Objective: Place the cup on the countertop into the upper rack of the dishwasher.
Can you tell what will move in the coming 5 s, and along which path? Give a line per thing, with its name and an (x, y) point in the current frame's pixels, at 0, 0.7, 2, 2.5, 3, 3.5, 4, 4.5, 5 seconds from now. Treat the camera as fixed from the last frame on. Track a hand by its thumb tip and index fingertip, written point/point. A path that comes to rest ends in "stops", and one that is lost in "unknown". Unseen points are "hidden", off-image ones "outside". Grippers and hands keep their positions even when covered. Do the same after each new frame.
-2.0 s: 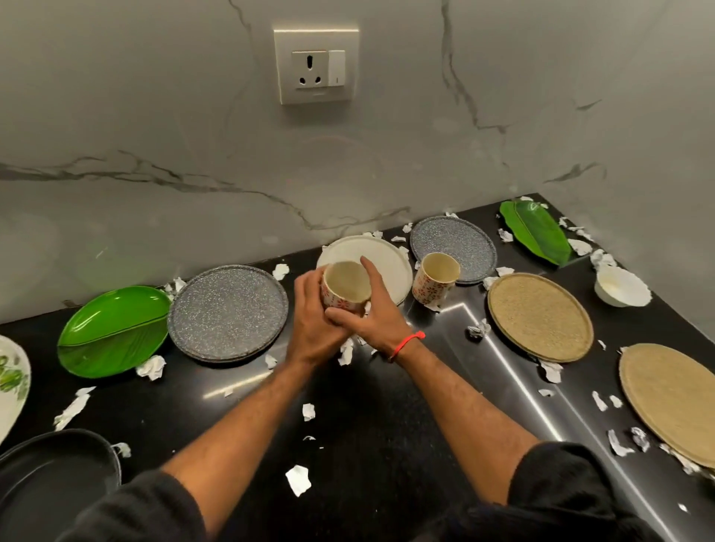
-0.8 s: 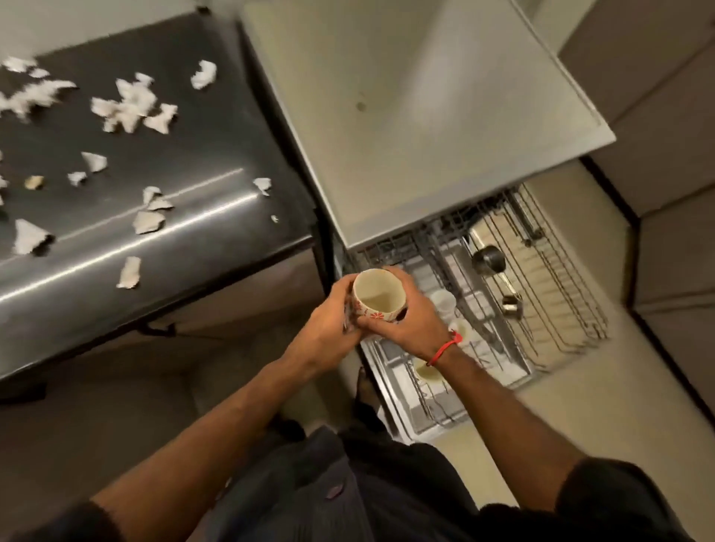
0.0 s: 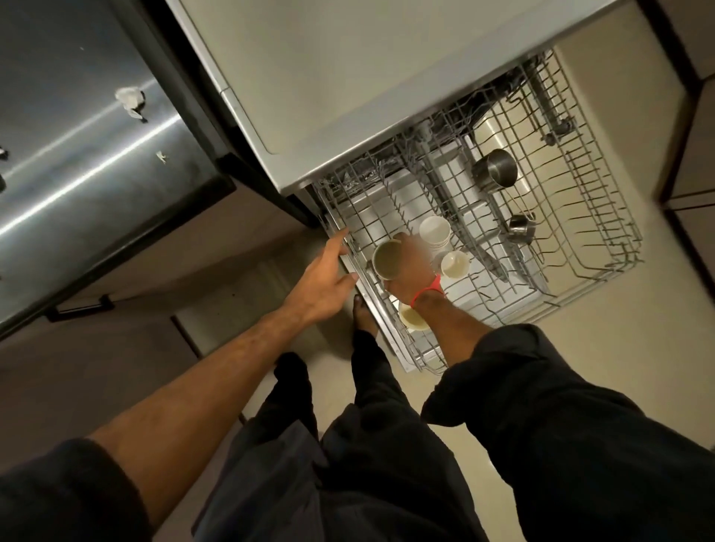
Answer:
cream mug with red flowers: outside outside outside outside outside outside (89, 412) (389, 260) (378, 208)
left hand: (355, 276)/(347, 228) (327, 291)/(318, 243) outside outside outside outside (113, 486)/(15, 399) (418, 309)/(391, 226) (385, 237)/(372, 186)
right hand: (382, 281)/(398, 238) (398, 263)/(380, 238) outside outside outside outside (48, 502)/(56, 374) (407, 313)/(421, 239) (395, 238)/(392, 205)

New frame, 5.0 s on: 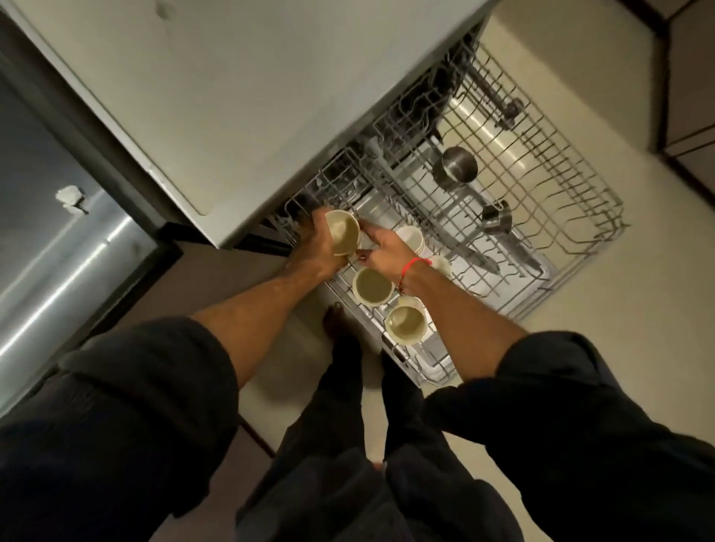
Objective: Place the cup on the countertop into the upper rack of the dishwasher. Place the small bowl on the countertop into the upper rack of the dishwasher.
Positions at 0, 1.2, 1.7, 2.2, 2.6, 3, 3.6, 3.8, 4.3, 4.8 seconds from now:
cream mug with red flowers: (341, 232) (340, 247) stops
left hand: (353, 259)/(329, 214) (282, 329)/(267, 285) outside outside outside outside outside outside outside outside
right hand: (361, 259)/(353, 228) (318, 281)/(303, 272) outside outside outside outside outside outside outside outside

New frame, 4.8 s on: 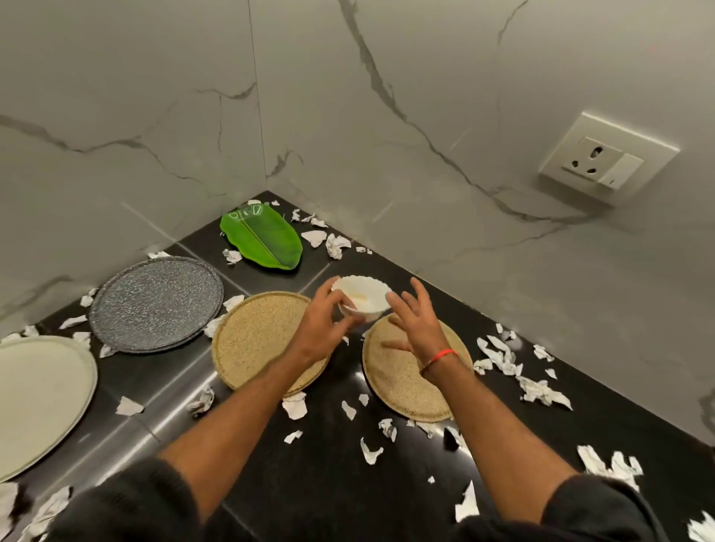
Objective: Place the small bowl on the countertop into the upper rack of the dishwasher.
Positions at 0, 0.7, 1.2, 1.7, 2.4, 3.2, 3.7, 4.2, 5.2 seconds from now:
small white scalloped bowl: (362, 297) outside outside outside outside outside outside outside outside
left hand: (360, 319)/(353, 311) outside outside unknown
right hand: (387, 296)/(407, 280) outside outside unknown

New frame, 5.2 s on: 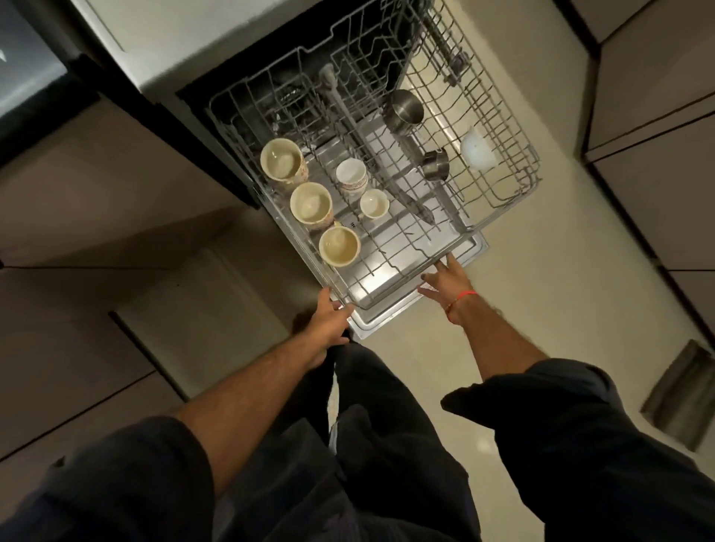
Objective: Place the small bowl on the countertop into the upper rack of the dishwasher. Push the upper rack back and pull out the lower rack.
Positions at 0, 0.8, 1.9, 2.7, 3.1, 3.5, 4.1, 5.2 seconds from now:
upper dishwasher wire rack: (374, 156) (379, 153) (298, 34) (282, 19) stops
lower dishwasher wire rack: hidden hidden (326, 112) (326, 112) (321, 114) (339, 131) (387, 203) (383, 210)
left hand: (352, 306)/(328, 284) (357, 295)/(344, 287) (231, 130)/(239, 124) (321, 152)/(303, 143) (321, 134)/(300, 113) (342, 175)/(340, 166) (407, 276)/(409, 272) (396, 364)/(381, 338)
right hand: (425, 283)/(442, 255) (485, 219)/(492, 210) (369, 91)/(379, 52) (367, 129)/(347, 110) (347, 128)/(326, 98) (370, 159)/(351, 149) (438, 255)/(425, 260) (418, 285)/(400, 280)

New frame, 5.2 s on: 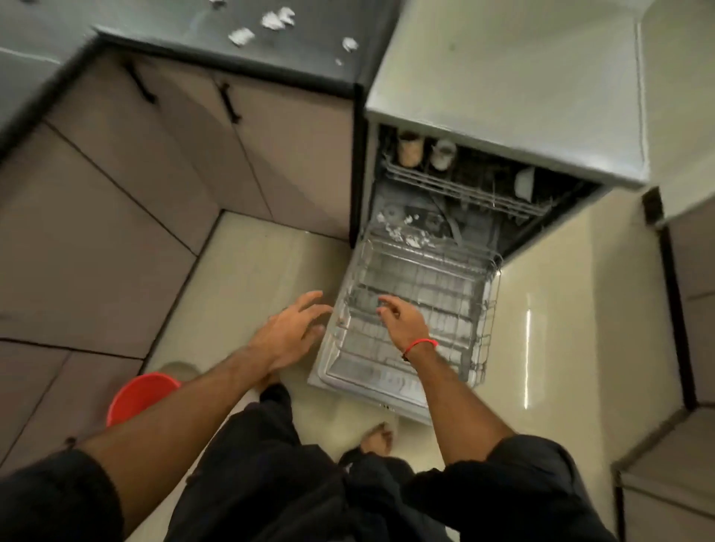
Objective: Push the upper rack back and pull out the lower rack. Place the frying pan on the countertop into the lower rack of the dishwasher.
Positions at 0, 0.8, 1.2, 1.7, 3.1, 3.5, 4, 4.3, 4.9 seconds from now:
black frying pan: hidden outside outside outside (231, 288) (350, 314) (404, 264) (407, 270) (444, 305)
left hand: (321, 327)/(331, 307) outside outside outside (154, 342)/(174, 350) (278, 354)/(290, 343) (343, 282)/(350, 287) (367, 269)/(370, 273) (403, 291)/(407, 292)
right hand: (384, 311)/(378, 301) (24, 172)/(10, 164) outside outside (182, 360)/(178, 363) (348, 389)/(341, 385) (386, 323)/(392, 306) (396, 317)/(398, 308) (385, 346)/(386, 337)

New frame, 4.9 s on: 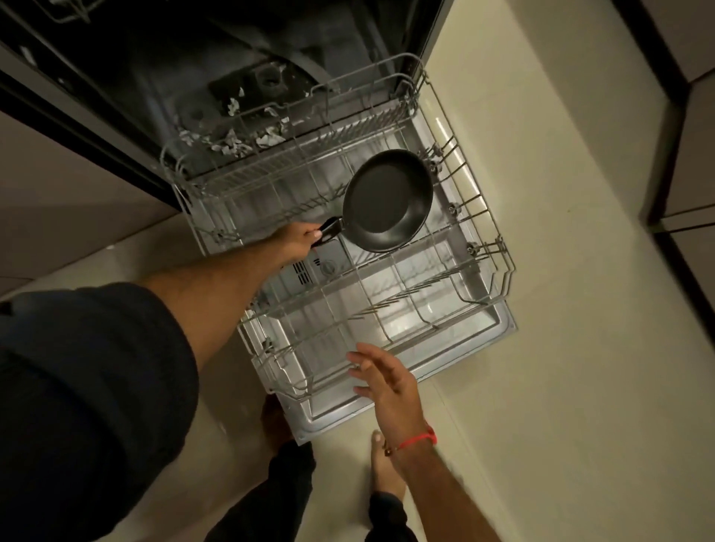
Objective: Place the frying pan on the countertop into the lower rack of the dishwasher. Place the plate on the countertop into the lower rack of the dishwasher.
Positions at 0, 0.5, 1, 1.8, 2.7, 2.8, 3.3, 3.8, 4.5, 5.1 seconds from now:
black frying pan: (388, 201) (406, 197) stops
left hand: (317, 232)/(324, 227) (297, 268)/(305, 243) (269, 494)/(277, 406) unknown
right hand: (366, 362)/(356, 347) (378, 323)/(376, 297) (412, 444)/(401, 377) unknown

